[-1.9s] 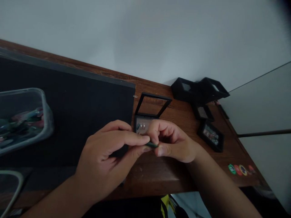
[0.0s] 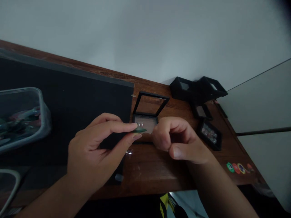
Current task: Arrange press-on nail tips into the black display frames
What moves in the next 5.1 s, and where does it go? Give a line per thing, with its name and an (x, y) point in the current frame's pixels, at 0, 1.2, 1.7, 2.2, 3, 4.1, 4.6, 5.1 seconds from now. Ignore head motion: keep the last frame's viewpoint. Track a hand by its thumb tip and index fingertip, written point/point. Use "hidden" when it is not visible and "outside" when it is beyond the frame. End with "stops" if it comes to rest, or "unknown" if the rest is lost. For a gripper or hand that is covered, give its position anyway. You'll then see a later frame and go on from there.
green nail tip: (140, 130) (142, 127) (140, 126) (139, 128) (143, 138) (156, 120) (156, 120) (154, 122)
left hand: (133, 133)/(137, 128) (135, 132)/(143, 121) (135, 130)/(144, 119) (134, 131)/(144, 121) (135, 132)/(141, 119) (133, 137)/(133, 134) (131, 153)/(128, 151) (130, 155)/(128, 152)

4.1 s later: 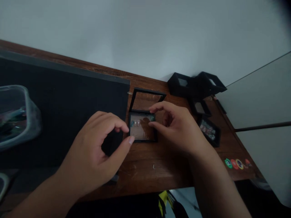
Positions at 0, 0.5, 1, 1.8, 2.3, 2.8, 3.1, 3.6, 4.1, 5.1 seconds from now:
green nail tip: (152, 117) (152, 117) (150, 119) (142, 132) (135, 134) (138, 133) (141, 129) (145, 124) (151, 119) (143, 133)
shiny metallic nail tip: hidden (125, 151) (124, 153) (124, 154) (120, 143) (111, 153) (111, 162) (111, 151) (137, 132) (133, 130)
left hand: (128, 136)/(127, 132) (126, 152)/(123, 150) (125, 153)/(124, 151) (123, 154)/(128, 156) (120, 145)/(127, 146) (105, 158)/(118, 153) (114, 167)/(119, 158) (113, 156)/(112, 127) (142, 135)/(146, 103) (137, 134)/(137, 111)
right hand: (153, 123)/(150, 112) (153, 122)/(150, 112) (151, 126)/(146, 115) (146, 138)/(137, 128) (139, 142)/(132, 131) (140, 142)/(135, 127) (142, 138)/(138, 124) (145, 131)/(142, 119) (152, 125)/(148, 112) (143, 142)/(139, 124)

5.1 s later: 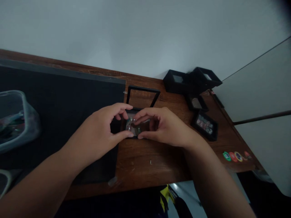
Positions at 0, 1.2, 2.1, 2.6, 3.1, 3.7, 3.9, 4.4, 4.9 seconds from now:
green nail tip: (138, 130) (133, 129) stops
gray nail tip: (113, 182) (113, 182) (113, 182) (114, 178) (121, 166) (133, 139) (132, 141) (134, 135) (138, 121)
left hand: (133, 131)/(132, 109) (127, 129)/(127, 123) (123, 124)/(124, 120) (106, 181)/(119, 171) (109, 167)/(121, 165) (124, 139)/(135, 136) (121, 140)/(131, 140) (122, 140)/(122, 135) (124, 132)/(123, 125)
right hand: (139, 138)/(134, 122) (138, 132)/(133, 124) (139, 124)/(138, 124) (141, 120)/(141, 120) (135, 140)/(134, 134) (135, 147)/(132, 138) (134, 149)/(127, 138) (135, 143)/(129, 130) (140, 123)/(138, 119)

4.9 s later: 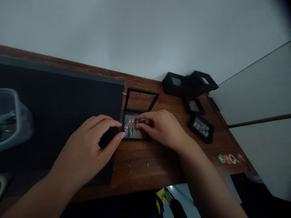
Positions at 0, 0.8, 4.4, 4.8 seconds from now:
left hand: (122, 134)/(121, 127) (122, 134)/(121, 130) (107, 180)/(118, 170) (114, 135)/(123, 128)

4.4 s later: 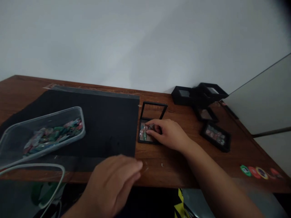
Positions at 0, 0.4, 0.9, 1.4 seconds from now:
left hand: (132, 165)/(139, 159) (134, 137)/(140, 133) (130, 137)/(144, 131) (143, 135)/(144, 130)
right hand: (149, 131)/(147, 126) (151, 131)/(149, 128) (154, 132)/(151, 127) (149, 136)/(146, 133)

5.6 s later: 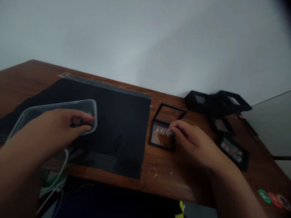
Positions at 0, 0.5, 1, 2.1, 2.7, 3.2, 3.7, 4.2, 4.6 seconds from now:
small teal nail tip: hidden hidden (132, 122) (157, 140) (158, 136) (157, 135) (156, 135) (151, 128) (153, 130)
right hand: (173, 128)/(171, 133) (174, 128)/(175, 135) (168, 134)/(171, 137) (171, 140)/(170, 134) (171, 136)/(169, 133) (171, 135)/(167, 131) (166, 132)/(168, 128) (163, 132)/(165, 128) (162, 133)/(166, 128)

